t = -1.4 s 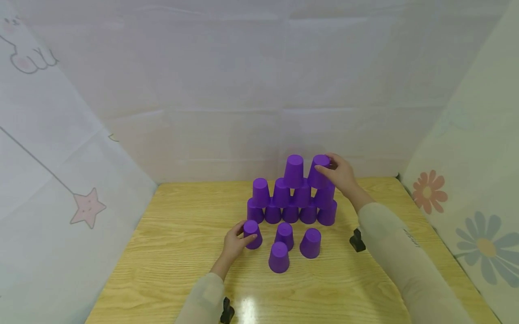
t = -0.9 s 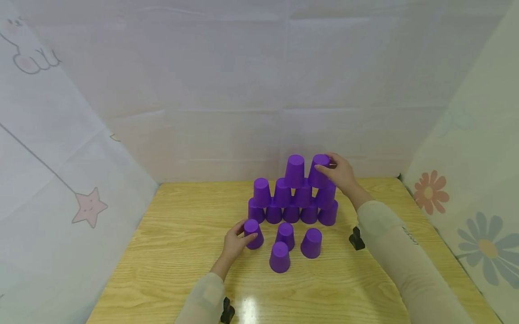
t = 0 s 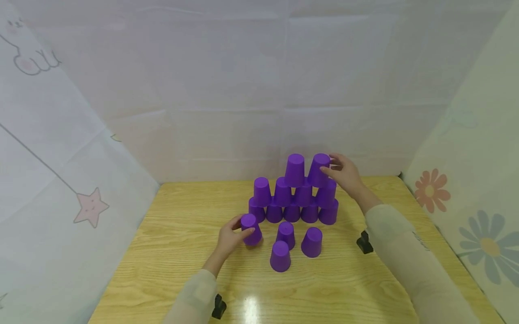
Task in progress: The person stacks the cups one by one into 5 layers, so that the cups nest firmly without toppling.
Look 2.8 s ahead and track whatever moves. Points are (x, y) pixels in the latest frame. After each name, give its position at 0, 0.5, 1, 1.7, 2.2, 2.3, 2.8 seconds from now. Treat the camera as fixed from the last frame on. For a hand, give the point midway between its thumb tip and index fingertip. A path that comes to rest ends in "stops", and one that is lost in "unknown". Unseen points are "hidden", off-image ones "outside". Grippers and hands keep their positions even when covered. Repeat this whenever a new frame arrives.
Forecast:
purple plastic cup: (251, 229) (252, 224) (256, 218) (263, 200) (267, 191) (267, 189) (270, 179)
left hand: (244, 222) (245, 216) (250, 210) (256, 192) (260, 182) (261, 180) (265, 169)
right hand: (318, 161) (323, 168) (328, 181) (319, 215) (314, 223) (312, 225) (308, 232)

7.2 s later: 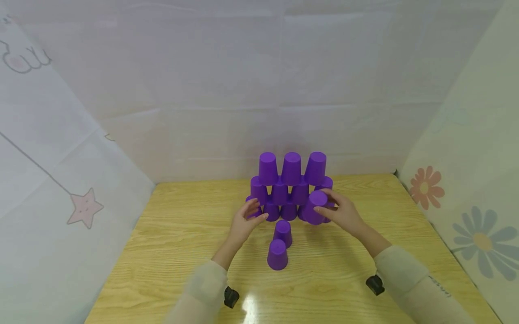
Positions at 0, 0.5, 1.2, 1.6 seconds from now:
purple plastic cup: (315, 208) (316, 200) (320, 181) (318, 164)
left hand: (255, 207) (265, 229) (273, 242) (273, 246)
right hand: (309, 201) (312, 190) (315, 170) (314, 154)

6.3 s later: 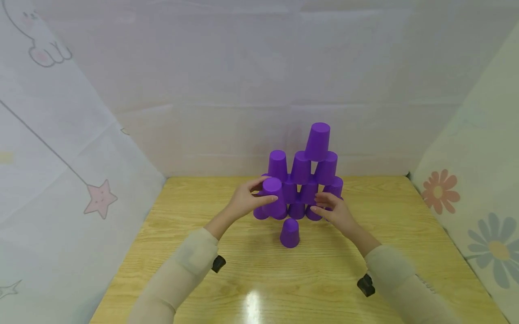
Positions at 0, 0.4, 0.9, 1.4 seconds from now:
purple plastic cup: (273, 197) (274, 187) (278, 170) (281, 155)
left hand: (268, 188) (270, 179) (273, 162) (277, 145)
right hand: (308, 202) (300, 214) (292, 224) (287, 227)

